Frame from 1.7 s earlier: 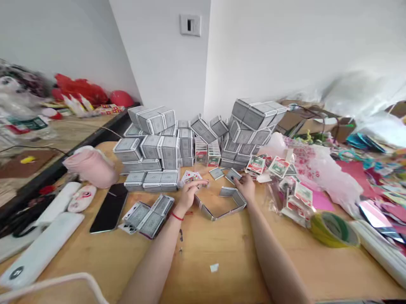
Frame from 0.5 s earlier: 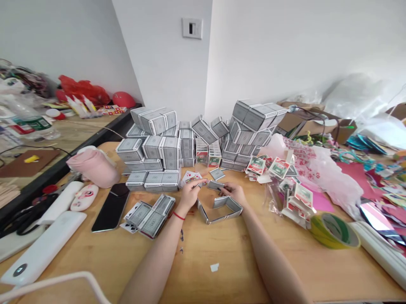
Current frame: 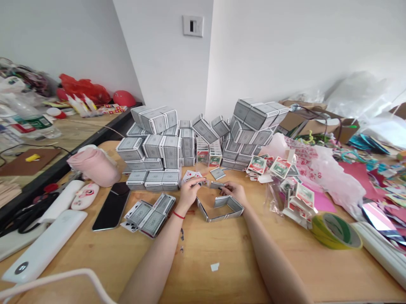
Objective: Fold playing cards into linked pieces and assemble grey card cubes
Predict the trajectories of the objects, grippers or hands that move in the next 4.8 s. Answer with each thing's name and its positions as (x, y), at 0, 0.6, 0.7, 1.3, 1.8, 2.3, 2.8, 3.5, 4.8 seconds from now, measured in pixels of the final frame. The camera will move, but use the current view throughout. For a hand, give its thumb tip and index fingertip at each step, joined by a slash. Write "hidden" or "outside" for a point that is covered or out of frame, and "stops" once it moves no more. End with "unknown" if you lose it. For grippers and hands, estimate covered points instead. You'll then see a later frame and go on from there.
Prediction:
left hand: (199, 186)/(206, 180) (200, 185)/(207, 180) (201, 185)/(207, 180) (201, 188)/(208, 182) (202, 189)/(210, 184) (203, 192)/(212, 182) (201, 189)/(209, 186) (201, 186)/(212, 191) (202, 187)/(210, 192)
right hand: (220, 188)/(221, 189) (219, 189)/(220, 190) (219, 189)/(221, 191) (221, 188)/(217, 187) (215, 191)/(212, 190) (212, 192)/(209, 190) (225, 178)/(222, 182) (200, 179)/(204, 183) (202, 181)/(206, 183)

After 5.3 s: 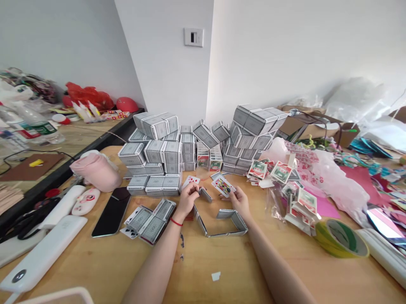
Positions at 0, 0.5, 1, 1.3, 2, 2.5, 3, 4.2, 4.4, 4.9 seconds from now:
linked grey card chain: (221, 228) (221, 228) (221, 227) (221, 228) (220, 228) (220, 230) (223, 231) (222, 239) (222, 246) (224, 249)
picture playing card: (223, 186) (225, 188) (223, 190) (222, 190) (219, 193) (217, 196) (217, 198) (215, 189) stops
left hand: (199, 194)/(200, 193) (197, 191)/(205, 187) (195, 190)/(202, 186) (194, 189)/(200, 184) (194, 189)/(200, 186) (200, 188)/(202, 182) (200, 187)/(202, 183) (204, 190)/(208, 186) stops
right hand: (229, 190)/(227, 189) (229, 192)/(229, 193) (228, 193)/(227, 192) (229, 195)/(227, 193) (228, 200)/(222, 196) (227, 202)/(218, 196) (223, 200)/(215, 196) (224, 193)/(224, 182) (219, 198)/(227, 182) (217, 195)/(217, 182)

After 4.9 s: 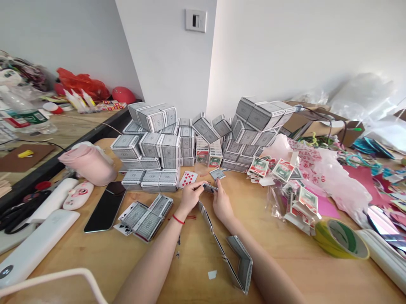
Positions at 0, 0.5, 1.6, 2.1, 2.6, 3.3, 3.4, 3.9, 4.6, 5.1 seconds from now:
linked grey card chain: (221, 247) (223, 248) (225, 247) (217, 214) (212, 202) (216, 201) (217, 201) (216, 201) (211, 210) (214, 210)
left hand: (203, 187)/(209, 183) (204, 188)/(210, 184) (204, 189)/(209, 185) (198, 184)/(202, 180) (196, 182)/(200, 177) stops
right hand: (215, 192)/(216, 179) (218, 192)/(214, 191) (248, 243)/(243, 226) (232, 192)/(224, 186) (207, 213)/(213, 211) (237, 206)/(222, 204) (237, 206)/(222, 203) (231, 205)/(217, 200) (215, 212)/(208, 204) (238, 193)/(242, 178)

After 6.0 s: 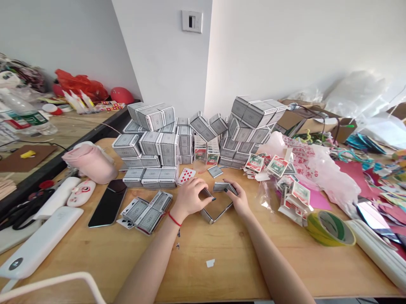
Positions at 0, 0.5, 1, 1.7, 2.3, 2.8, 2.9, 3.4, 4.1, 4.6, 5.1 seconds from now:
left hand: (213, 199)/(210, 192) (204, 195)/(208, 197) (203, 194)/(208, 197) (204, 195)/(208, 197) (205, 195)/(208, 199) (209, 198)/(210, 196) (208, 200)/(211, 199) (205, 197)/(210, 200) (208, 198)/(211, 202) stops
right hand: (226, 191)/(224, 181) (228, 189)/(223, 184) (228, 189)/(223, 185) (227, 190)/(222, 185) (227, 190)/(222, 187) (225, 191)/(220, 188) (225, 191)/(220, 188) (226, 191)/(220, 190) (223, 193)/(217, 192) stops

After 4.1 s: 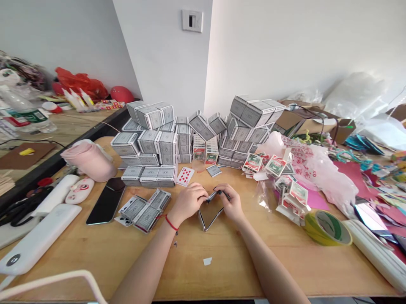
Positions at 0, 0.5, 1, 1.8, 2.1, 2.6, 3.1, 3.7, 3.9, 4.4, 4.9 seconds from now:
linked grey card chain: (211, 214) (211, 213) (211, 213) (209, 214) (209, 212) (209, 210) (209, 204) stops
large woven card panel: (145, 210) (145, 210) (145, 210) (145, 210) (145, 210) (145, 210) (145, 210) (145, 210) (145, 210) (165, 206) (217, 161)
left hand: (206, 196)/(208, 200) (205, 198)/(208, 199) (207, 197)/(208, 198) (204, 198)/(207, 199) (207, 193)/(207, 186) (188, 179)/(201, 187) (195, 182)/(199, 183) (180, 176)/(182, 171) (171, 195)/(167, 190) (166, 210)/(163, 214) (211, 161)/(209, 160)
right hand: (221, 192)/(215, 191) (220, 191)/(215, 190) (219, 193)/(215, 190) (218, 193)/(213, 191) (220, 189)/(217, 181) (229, 185)/(216, 190) (232, 183)/(224, 182) (238, 183)/(229, 185) (237, 184)/(229, 186) (237, 184)/(229, 187) (238, 184)/(230, 183)

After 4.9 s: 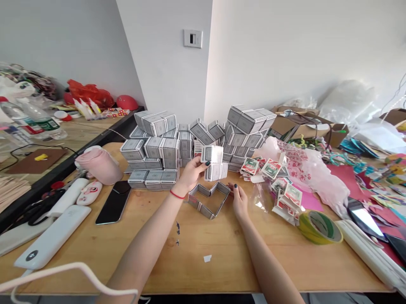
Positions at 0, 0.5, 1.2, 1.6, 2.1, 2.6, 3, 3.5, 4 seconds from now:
linked grey card chain: (209, 203) (209, 203) (209, 203) (209, 203) (219, 209) (216, 205) (216, 198) (213, 195) (214, 191)
large woven card panel: (214, 164) (208, 155) (209, 175) (215, 175) (224, 173) (218, 174) (230, 163) (241, 177) (233, 164)
small grey card panel: hidden hidden (207, 153) (201, 177) (186, 177) stops
left hand: (210, 164)/(208, 163) (210, 155)/(206, 159) (202, 160)/(202, 162) (194, 181)/(194, 176) (205, 212)/(220, 195) (209, 223)/(210, 192) (209, 212)/(206, 190) (209, 204)/(203, 184) (211, 201)/(205, 184)
right hand: (236, 186)/(229, 185) (234, 186)/(229, 184) (226, 177)/(223, 177) (224, 170)/(224, 170) (242, 169)/(240, 168) (226, 174)/(228, 174) (240, 162)/(240, 162) (263, 167)/(244, 162) (263, 156)/(238, 152)

